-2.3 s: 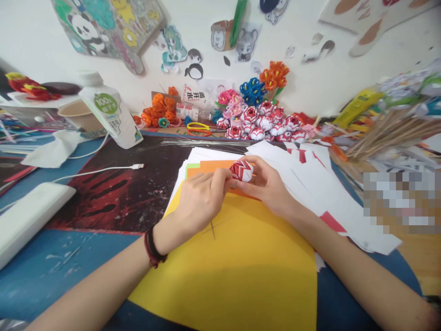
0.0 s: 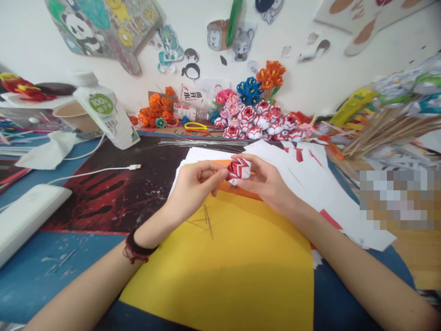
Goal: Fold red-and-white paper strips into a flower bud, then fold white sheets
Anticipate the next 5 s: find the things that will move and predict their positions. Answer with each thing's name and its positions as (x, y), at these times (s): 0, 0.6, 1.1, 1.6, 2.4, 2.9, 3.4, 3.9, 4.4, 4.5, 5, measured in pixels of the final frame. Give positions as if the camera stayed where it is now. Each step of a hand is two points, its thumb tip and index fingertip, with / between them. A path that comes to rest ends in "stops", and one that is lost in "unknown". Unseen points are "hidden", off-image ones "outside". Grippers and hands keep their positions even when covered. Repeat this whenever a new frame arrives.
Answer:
red-and-white paper flower bud: (239, 169) (239, 172) (239, 171) (240, 172) (241, 172) (240, 174) (240, 175) (240, 176) (239, 177) (239, 178) (242, 174)
left hand: (232, 172)/(227, 180) (230, 178)/(229, 178) (228, 179)/(224, 178) (228, 177)/(226, 173) (226, 182)/(226, 181) (226, 182)/(225, 182) (231, 178)/(228, 183) (234, 181)/(230, 186) (229, 183)/(226, 186) (229, 180)/(226, 184) (230, 176)/(227, 179)
right hand: (237, 183)/(234, 159) (236, 184)/(234, 160) (237, 183)/(233, 162) (241, 181)/(232, 160) (234, 186)/(229, 161) (232, 186)/(228, 162) (235, 187)/(227, 162) (235, 188)/(226, 162) (233, 195)/(224, 163) (232, 198)/(225, 164) (240, 186)/(227, 166)

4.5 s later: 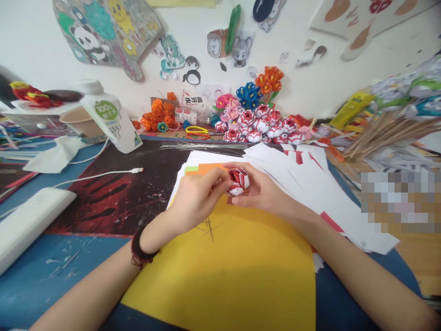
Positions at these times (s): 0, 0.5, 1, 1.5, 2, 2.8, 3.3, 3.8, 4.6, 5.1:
red-and-white paper flower bud: (238, 181) (241, 177) (244, 175) (245, 175) (248, 174) (247, 173) (245, 177) stops
left hand: (229, 183)/(227, 186) (230, 179)/(227, 181) (232, 186)/(226, 185) (226, 189)/(228, 191) (242, 183)/(233, 188) (234, 180)/(227, 181) (230, 183)/(229, 183) (229, 186)/(229, 183) (227, 187)/(227, 188) (232, 179)/(230, 190)
right hand: (232, 201)/(225, 167) (239, 189)/(227, 169) (237, 190)/(230, 167) (232, 195)/(233, 168) (238, 192)/(234, 165) (241, 190)/(234, 165) (242, 192)/(232, 166) (234, 193)/(233, 168) (232, 195)/(231, 170) (233, 195)/(231, 171)

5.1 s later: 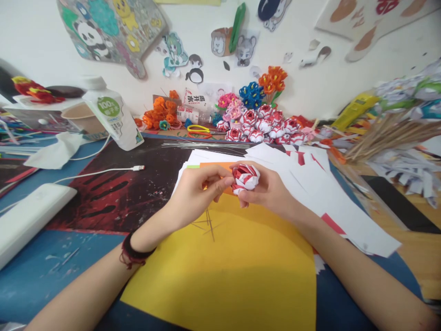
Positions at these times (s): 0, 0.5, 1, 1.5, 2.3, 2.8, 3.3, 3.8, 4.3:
red-and-white paper flower bud: (245, 177) (246, 176) (245, 175) (245, 180) (240, 186) (244, 185) (245, 184) (244, 185) (236, 179)
left hand: (234, 179)/(232, 189) (240, 186)/(236, 190) (233, 183)/(231, 184) (233, 185)/(231, 184) (227, 194)/(225, 202) (235, 183)/(231, 193) (239, 189)/(233, 190) (240, 188)/(233, 192) (232, 185)/(228, 188)
right hand: (235, 195)/(233, 170) (236, 196)/(233, 168) (236, 195)/(232, 169) (237, 198)/(229, 177) (233, 206)/(225, 188) (238, 202)/(230, 186) (238, 199)/(232, 187) (237, 201)/(230, 186) (235, 191)/(225, 170)

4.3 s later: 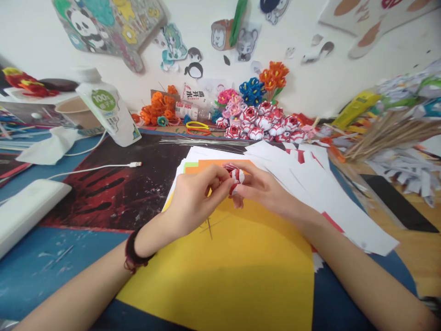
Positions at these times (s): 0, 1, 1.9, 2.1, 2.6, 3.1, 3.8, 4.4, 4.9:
right hand: (233, 188)/(224, 167) (239, 182)/(228, 161) (239, 179)/(228, 164) (240, 179)/(229, 162) (239, 179)/(229, 162) (236, 185)/(227, 171) (233, 197)/(227, 177) (231, 194)/(225, 169) (228, 190)/(224, 175)

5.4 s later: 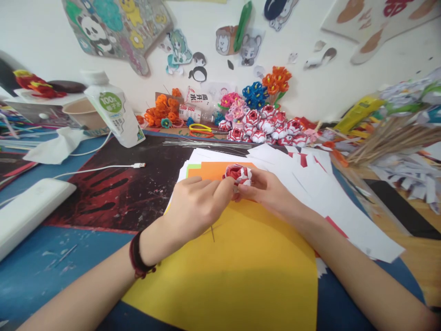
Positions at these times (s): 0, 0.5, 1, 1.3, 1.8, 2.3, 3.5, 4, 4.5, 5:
left hand: (226, 188)/(229, 188) (237, 180)/(230, 187) (233, 185)/(231, 188) (230, 181)/(228, 185) (230, 173)/(228, 176) (229, 179)/(228, 180) (226, 182)/(230, 180) (228, 177)/(227, 179) (231, 181)/(231, 184) (232, 181)/(228, 185)

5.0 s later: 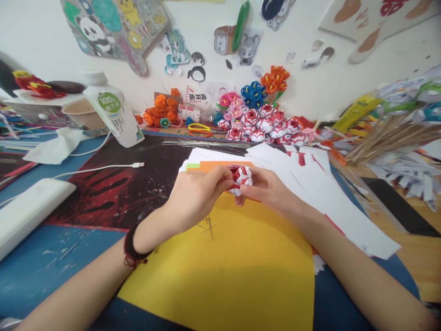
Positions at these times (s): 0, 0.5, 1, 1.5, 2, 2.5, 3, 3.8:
red-and-white paper flower bud: (240, 178) (237, 174) (240, 169) (241, 171) (240, 177) (241, 177) (243, 175) (244, 179)
left hand: (229, 179)/(226, 184) (227, 175)/(227, 178) (226, 166)/(225, 175) (227, 178)/(223, 177) (225, 180)/(223, 180) (232, 171)/(228, 183) (235, 177)/(228, 182) (228, 180)/(228, 178)
right hand: (238, 188)/(227, 172) (235, 194)/(231, 164) (244, 178)/(234, 157) (245, 178)/(232, 169) (232, 191)/(231, 177) (237, 192)/(234, 171) (238, 189)/(234, 175) (236, 192)/(230, 165)

